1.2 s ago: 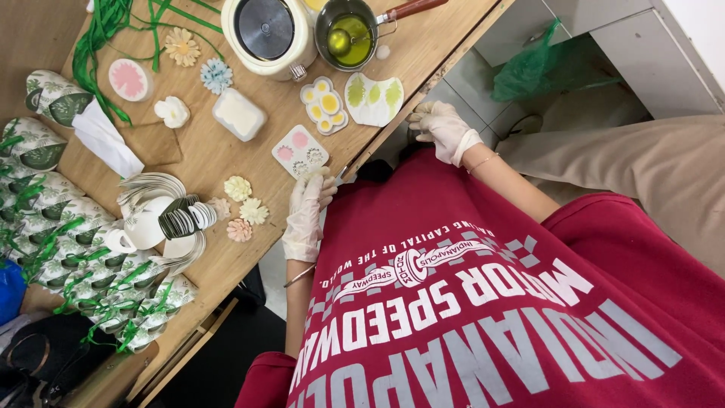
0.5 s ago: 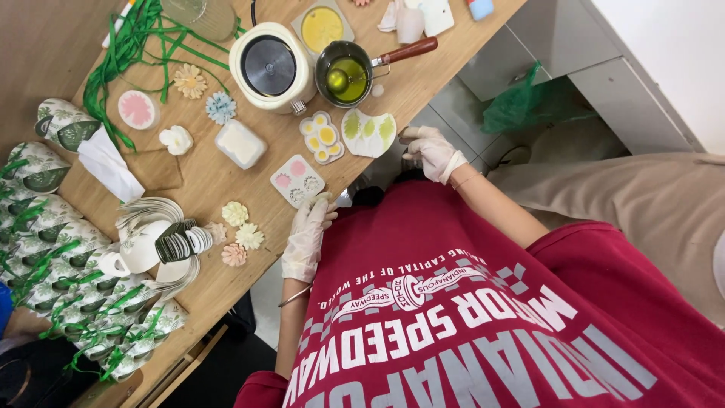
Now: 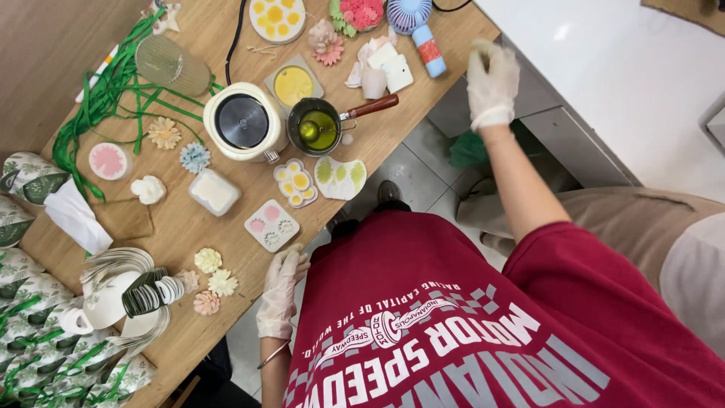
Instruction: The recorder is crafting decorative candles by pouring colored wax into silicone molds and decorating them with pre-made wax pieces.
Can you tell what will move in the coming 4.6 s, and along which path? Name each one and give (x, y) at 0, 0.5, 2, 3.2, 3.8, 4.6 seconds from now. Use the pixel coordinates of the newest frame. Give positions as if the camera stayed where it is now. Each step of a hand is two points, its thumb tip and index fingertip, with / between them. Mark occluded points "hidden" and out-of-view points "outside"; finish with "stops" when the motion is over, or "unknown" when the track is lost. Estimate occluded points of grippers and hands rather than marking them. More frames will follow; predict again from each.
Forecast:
left hand: (292, 253)/(299, 248) (294, 270)/(300, 264) (295, 223)/(302, 219) (308, 214)/(319, 210) (321, 197)/(322, 187) (317, 199)/(319, 191)
right hand: (471, 56)/(474, 47) (423, 65)/(422, 70) (330, 195)/(322, 195) (330, 186)/(324, 184) stops

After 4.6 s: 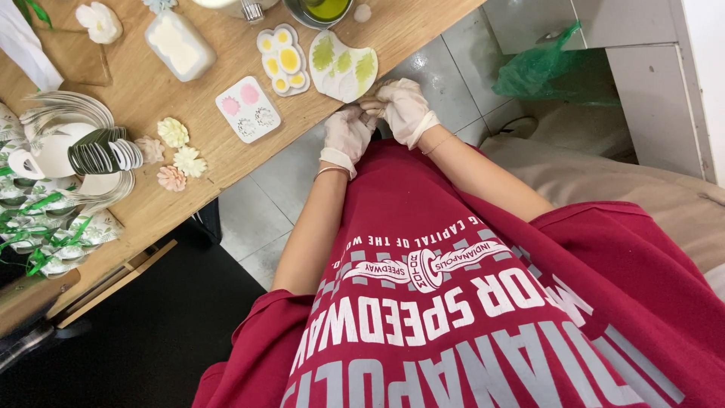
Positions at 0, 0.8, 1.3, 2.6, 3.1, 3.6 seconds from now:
left hand: (357, 106)/(361, 96) (357, 107)/(366, 95) (356, 108)/(365, 86) (343, 116)/(362, 110) (310, 96)/(333, 73) (298, 34)/(314, 22)
right hand: (379, 92)/(372, 88) (383, 91)/(372, 95) (401, 106)/(387, 111) (373, 110)/(367, 111) (356, 75)/(343, 78) (314, 22)/(331, 20)

